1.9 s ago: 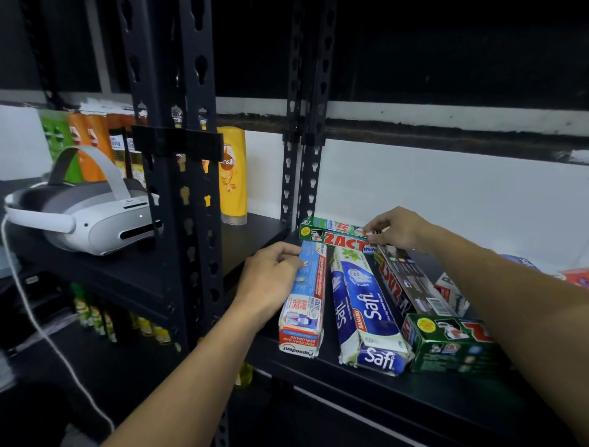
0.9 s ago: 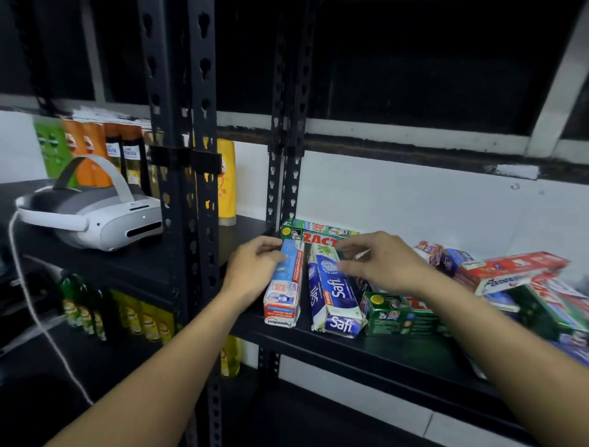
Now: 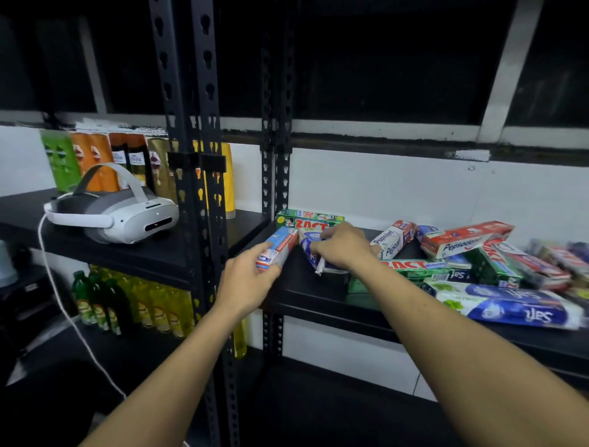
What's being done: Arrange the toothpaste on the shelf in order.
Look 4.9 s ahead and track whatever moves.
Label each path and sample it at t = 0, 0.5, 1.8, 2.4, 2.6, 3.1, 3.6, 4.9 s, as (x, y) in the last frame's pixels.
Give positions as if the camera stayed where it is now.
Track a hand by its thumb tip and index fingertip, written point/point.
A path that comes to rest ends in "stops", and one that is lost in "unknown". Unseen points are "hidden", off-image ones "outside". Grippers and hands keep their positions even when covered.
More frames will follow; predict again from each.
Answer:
light blue and red Pepsodent toothpaste box: (278, 248) (349, 220) (561, 262) stops
blue and white Safi toothpaste box: (318, 251) (407, 217) outside outside stops
green Zact toothpaste box: (405, 277) (405, 277) (405, 277) (405, 277) (386, 277) (399, 284) (407, 283) (407, 283)
silver and black Zact toothpaste box: (353, 243) (353, 243) (353, 243) (353, 243) (353, 243) (357, 247) (343, 243) (505, 253)
left hand: (280, 262)/(270, 240) (357, 231)/(346, 209) outside/(580, 242) (382, 258)/(373, 250) (378, 265)/(367, 266) (383, 248)/(371, 248) (371, 257)/(351, 240) (532, 271)/(522, 249)
right hand: (310, 246)/(319, 245) (420, 213)/(423, 202) outside (435, 268)/(428, 254) (427, 269)/(421, 259) (436, 270)/(426, 260) (445, 279)/(438, 264) (575, 305)/(571, 274)

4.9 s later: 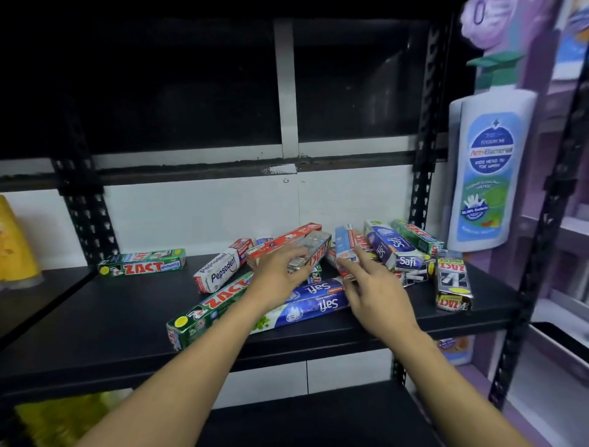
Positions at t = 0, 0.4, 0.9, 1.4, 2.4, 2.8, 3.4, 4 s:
green Zact toothpaste box: (212, 311) (207, 311) (202, 312) (158, 325) (111, 299) (128, 279) stops
left hand: (312, 267)/(308, 248) (287, 264)/(279, 244) (189, 328)/(191, 300) (140, 340)/(146, 315) (76, 295)/(62, 286) (79, 277)/(79, 275) (87, 279)/(81, 276) (83, 277)/(82, 273)
right hand: (347, 285)/(341, 261) (326, 282)/(328, 257) (240, 309)/(238, 289) (205, 320)/(208, 305) (148, 302)/(148, 279) (159, 283)/(171, 259) (169, 274)/(177, 269) (171, 271)/(175, 268)

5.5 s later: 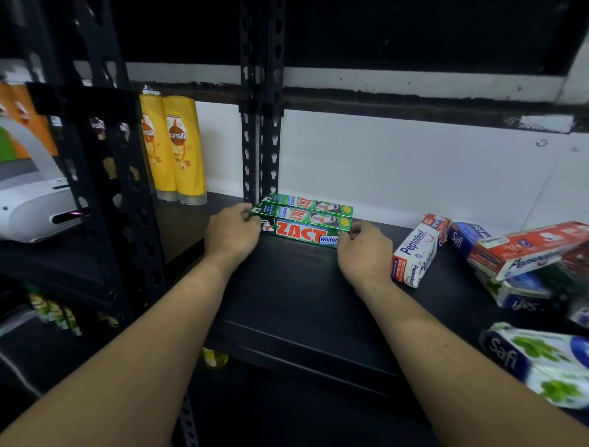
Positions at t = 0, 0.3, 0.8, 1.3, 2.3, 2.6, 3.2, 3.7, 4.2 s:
silver and black Zact toothpaste box: outside outside outside (527, 279) (508, 249) (489, 261) (464, 275) (464, 281) (470, 286)
left hand: (253, 216)/(249, 204) (256, 216)/(248, 203) (274, 216)/(271, 205) (568, 261)/(551, 246) (567, 287)/(500, 234) (550, 299)/(478, 259) (477, 289)/(448, 281) (491, 312)/(443, 269) (492, 314)/(449, 270)
right hand: (347, 230)/(349, 229) (346, 229)/(348, 229) (341, 232)/(354, 209) outside/(588, 235) outside outside outside (581, 302)/outside outside

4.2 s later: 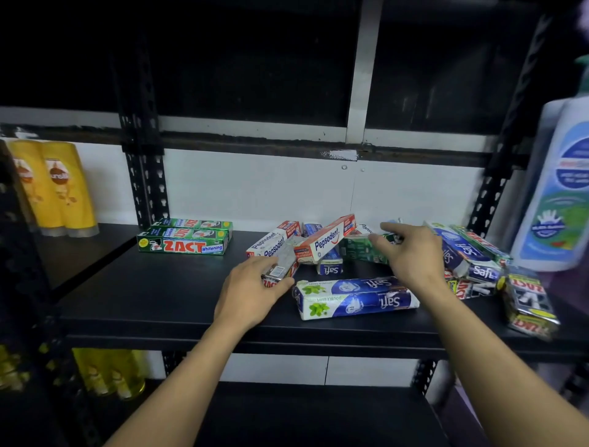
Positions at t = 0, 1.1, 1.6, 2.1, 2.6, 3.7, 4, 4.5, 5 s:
green Zact toothpaste box: (373, 246) (254, 252) (169, 293) (173, 292) (175, 292) (178, 263) (183, 256) stops
left hand: (292, 276)/(276, 255) (212, 235)/(196, 232) (127, 291)/(107, 274) (133, 288)/(113, 276) (168, 293)/(157, 283) (132, 264)/(124, 245) (130, 246)/(121, 241) (128, 251)/(125, 247) (122, 250)/(121, 247)
right hand: (371, 231)/(383, 222) (285, 281)/(283, 242) (197, 324)/(186, 279) (196, 311)/(205, 271) (204, 314)/(202, 292) (198, 269)/(211, 243) (202, 266)/(222, 239) (211, 262)/(222, 250) (210, 260)/(216, 250)

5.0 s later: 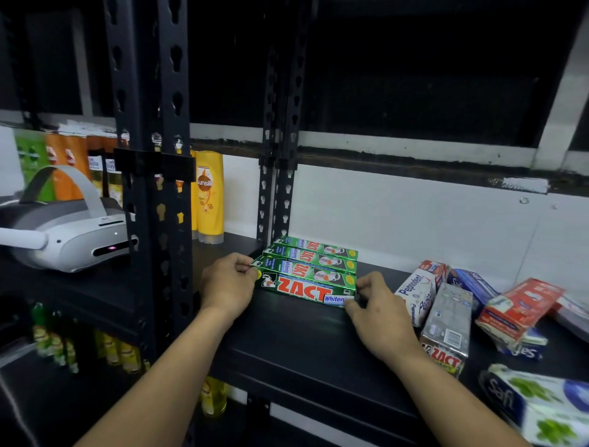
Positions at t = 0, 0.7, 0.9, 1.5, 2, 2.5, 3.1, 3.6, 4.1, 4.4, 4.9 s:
green Zact toothpaste box: outside outside outside outside outside outside outside (485, 306) (299, 351) (293, 334) (341, 394)
left hand: (251, 266)/(250, 262) (285, 268)/(285, 248) (400, 278)/(397, 257) outside outside outside outside (547, 330)/(518, 277) (224, 340)/(226, 329) (263, 366)/(227, 319) outside/(324, 419)
right hand: (347, 298)/(355, 286) (398, 281)/(398, 271) (545, 300)/(542, 290) outside outside outside outside (539, 388)/(512, 284) (343, 371)/(338, 316) (339, 346)/(351, 301) (359, 423)/(360, 417)

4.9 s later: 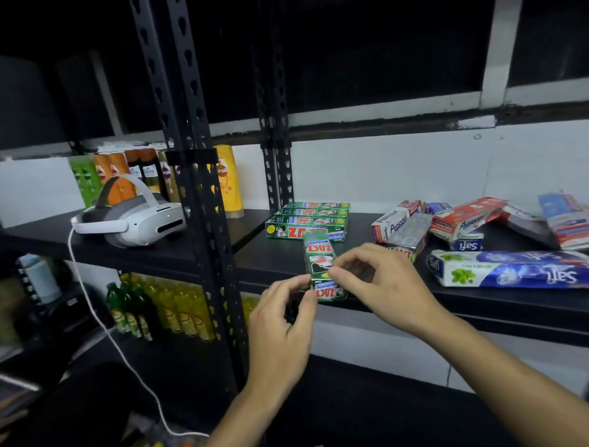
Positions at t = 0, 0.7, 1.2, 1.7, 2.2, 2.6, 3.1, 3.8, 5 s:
green Zact toothpaste box: (322, 265) (310, 255) (301, 238) (300, 239) (301, 239) (300, 239) (300, 240) (318, 237) (318, 237)
left hand: (313, 288)/(312, 275) (284, 241)/(267, 228) (270, 227)/(258, 225) (269, 230)/(255, 229) (271, 231)/(255, 227) (270, 231)/(256, 227) (269, 231)/(257, 227) (307, 223)/(296, 209) (401, 232)/(384, 214)
right hand: (331, 273)/(333, 273) (345, 259)/(340, 241) (333, 250)/(348, 230) (344, 244)/(342, 238) (349, 244)/(343, 236) (349, 246)/(340, 237) (349, 247)/(340, 237) (391, 237)/(381, 222) (535, 277)/(533, 241)

